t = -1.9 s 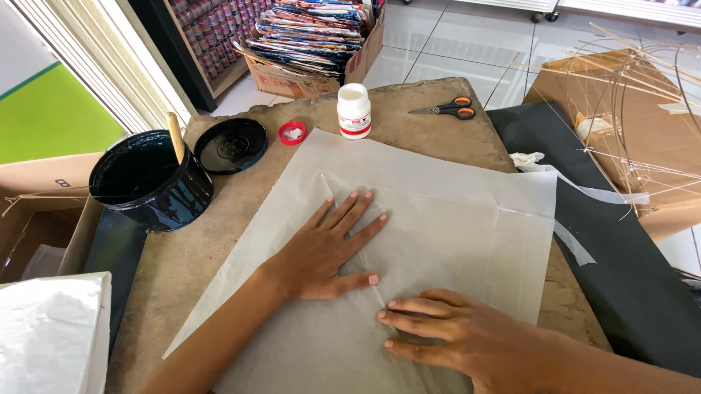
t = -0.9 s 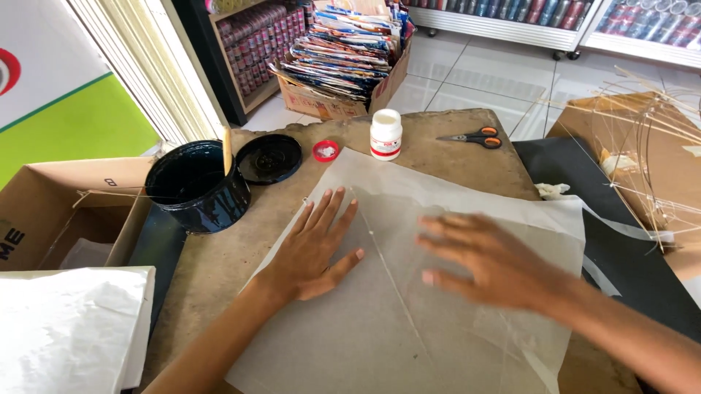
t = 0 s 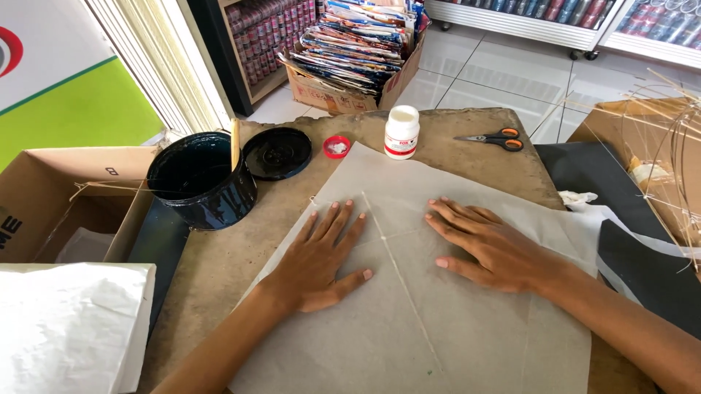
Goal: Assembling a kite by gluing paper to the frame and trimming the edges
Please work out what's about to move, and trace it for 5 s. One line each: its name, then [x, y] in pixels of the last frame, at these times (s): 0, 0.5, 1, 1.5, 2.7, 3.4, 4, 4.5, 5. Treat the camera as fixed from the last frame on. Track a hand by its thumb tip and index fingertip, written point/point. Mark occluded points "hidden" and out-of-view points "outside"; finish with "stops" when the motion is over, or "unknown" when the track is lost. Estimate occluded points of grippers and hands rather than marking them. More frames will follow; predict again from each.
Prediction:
white paper kite with bamboo frame: [414, 287] [414, 286] [426, 285] [423, 276] [429, 274] [450, 274] [479, 277] [559, 292] [507, 234]
left hand: [370, 275]/[366, 219] [367, 267]/[366, 215] [389, 241]/[392, 236] [470, 222]/[475, 212] [492, 226]/[492, 226] [508, 199]/[508, 205] [558, 190]/[559, 186] [615, 149]/[634, 151] [653, 75]/[670, 71]
right hand: [438, 262]/[421, 221] [440, 254]/[425, 221] [497, 233]/[495, 207] [513, 239]/[499, 211] [550, 241]/[534, 211] [613, 230]/[591, 198] [626, 210]/[614, 190] outside outside/[667, 57]

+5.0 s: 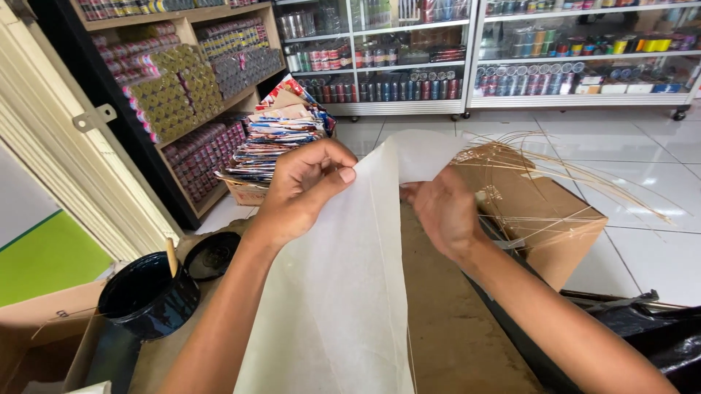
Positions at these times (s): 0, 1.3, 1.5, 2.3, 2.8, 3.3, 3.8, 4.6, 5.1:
white paper kite with bamboo frame: [337, 268] [353, 199] [345, 202] [331, 218] [275, 243] [269, 260] [349, 297] [359, 314] [355, 319]
left hand: [354, 173]/[359, 170] [349, 136]/[365, 112] [353, 127]/[364, 104] [388, 57]/[334, 78] [269, 63]/[332, 87] [212, 76]/[242, 72] [183, 243]/[208, 233] [286, 277]/[285, 272] [271, 241]/[279, 255]
right hand: [434, 165]/[396, 150] [375, 187]/[365, 167] [369, 190]/[357, 172] [367, 192]/[353, 178] [373, 179]/[366, 173] [383, 143]/[370, 138] [313, 199]/[300, 191] [302, 267]/[292, 265] [361, 211]/[354, 203]

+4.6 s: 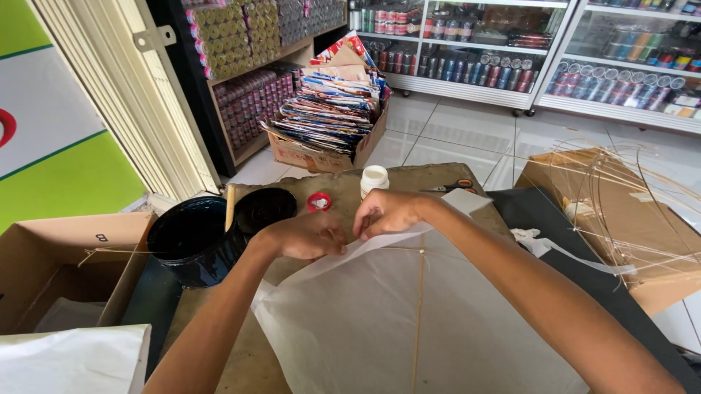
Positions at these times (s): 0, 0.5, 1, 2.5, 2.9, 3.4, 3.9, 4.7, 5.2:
white paper kite with bamboo frame: [422, 306] [418, 312] [418, 304] [424, 313] [424, 310] [424, 312] [420, 318] [414, 319] [413, 321]
left hand: [350, 250]/[343, 243] [346, 207]/[343, 223] [352, 241]/[340, 226] [294, 297]/[296, 250] [320, 264]/[323, 213] [382, 270]/[388, 268] [377, 275]/[381, 276] [390, 271]/[392, 266] [397, 285]/[396, 275]
right hand: [363, 241]/[351, 237] [447, 194]/[441, 183] [431, 262]/[427, 256] [453, 271]/[439, 269] [453, 270]/[438, 265] [455, 274]/[439, 268] [448, 276]/[436, 272] [468, 273]/[458, 272] [467, 280]/[458, 278]

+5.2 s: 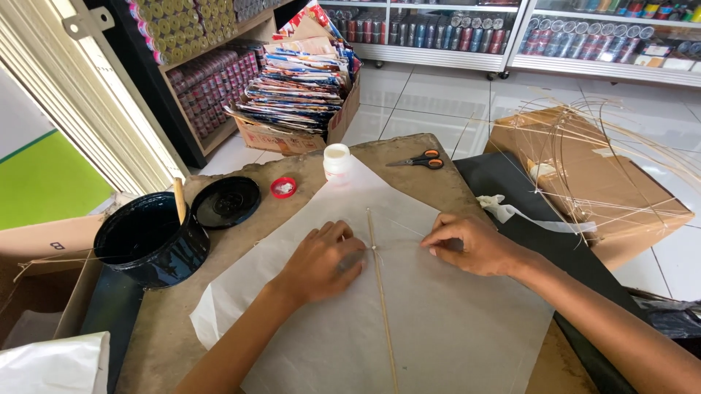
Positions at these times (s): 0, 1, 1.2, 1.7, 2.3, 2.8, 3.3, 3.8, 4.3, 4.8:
white paper kite with bamboo frame: [380, 298] [383, 296] [380, 297] [383, 296] [380, 294] [378, 292] [379, 293] [373, 285] stops
black and orange scissors: [421, 161] [421, 161] [421, 161] [421, 161] [421, 161] [421, 161] [421, 161] [419, 160] [422, 166] [434, 180]
left hand: [361, 263]/[361, 253] [393, 335]/[376, 243] [382, 336]/[366, 248] [367, 327]/[352, 251] [353, 327]/[340, 251] [359, 310]/[344, 244] [395, 307]/[391, 247] [394, 316]/[391, 248] [412, 280]/[402, 231] [445, 270]/[440, 222]
right hand: [431, 251]/[423, 250] [424, 255]/[413, 248] [424, 255]/[415, 249] [415, 275]/[401, 251] [415, 273]/[399, 248] [414, 269]/[400, 246] [417, 251]/[404, 242] [430, 158]/[426, 163] [432, 168]/[428, 164] [434, 190]/[434, 179]

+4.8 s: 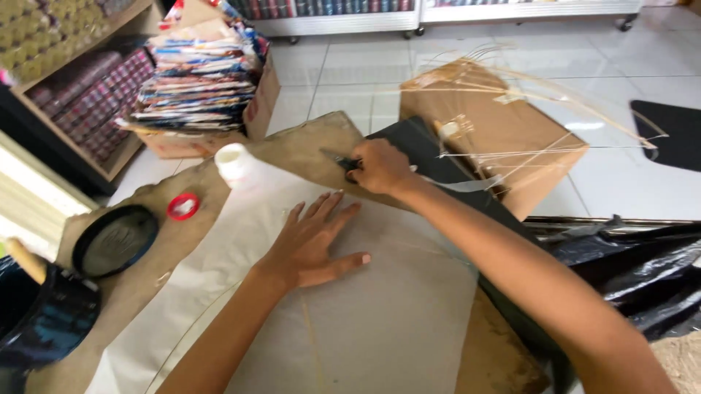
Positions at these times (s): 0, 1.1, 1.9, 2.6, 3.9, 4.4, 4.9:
white paper kite with bamboo frame: [301, 290] [308, 317] [306, 327] [307, 327] [306, 317] [310, 325] [310, 324]
black and orange scissors: [346, 163] [364, 217] [374, 202] [370, 207] [361, 225] [359, 229] [358, 231]
left hand: [368, 260]/[358, 208] [327, 299]/[324, 277] [324, 322]/[316, 276] [324, 327]/[316, 277] stops
right hand: [352, 172]/[351, 160] [378, 235]/[370, 219] [376, 220]/[375, 204] [369, 226]/[368, 207] [376, 245]/[370, 219] [372, 246]/[368, 228] [374, 249]/[367, 229]

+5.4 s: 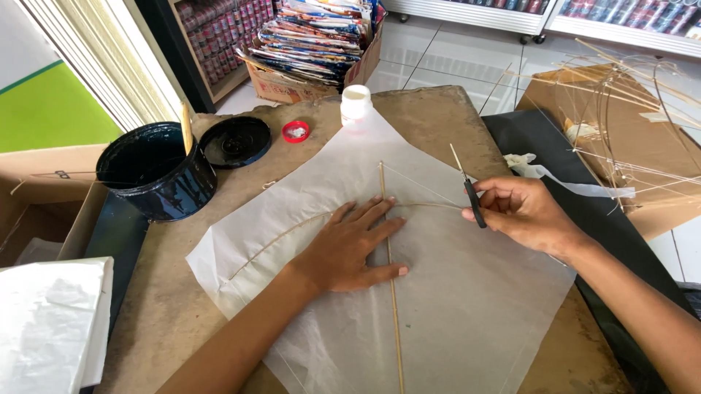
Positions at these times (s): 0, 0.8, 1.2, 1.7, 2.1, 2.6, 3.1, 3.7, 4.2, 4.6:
white paper kite with bamboo frame: [388, 263] [388, 263] [389, 261] [389, 262] [386, 262] [385, 265] [403, 273] [402, 268] [413, 263] [414, 262]
left hand: [405, 271]/[403, 224] [405, 269]/[403, 225] [409, 264]/[402, 222] [408, 264]/[400, 221] [383, 214]/[390, 204] [372, 206]/[383, 204] [363, 219]/[374, 207] [340, 225]/[346, 206] [410, 259]/[413, 251] [406, 255]/[410, 258]

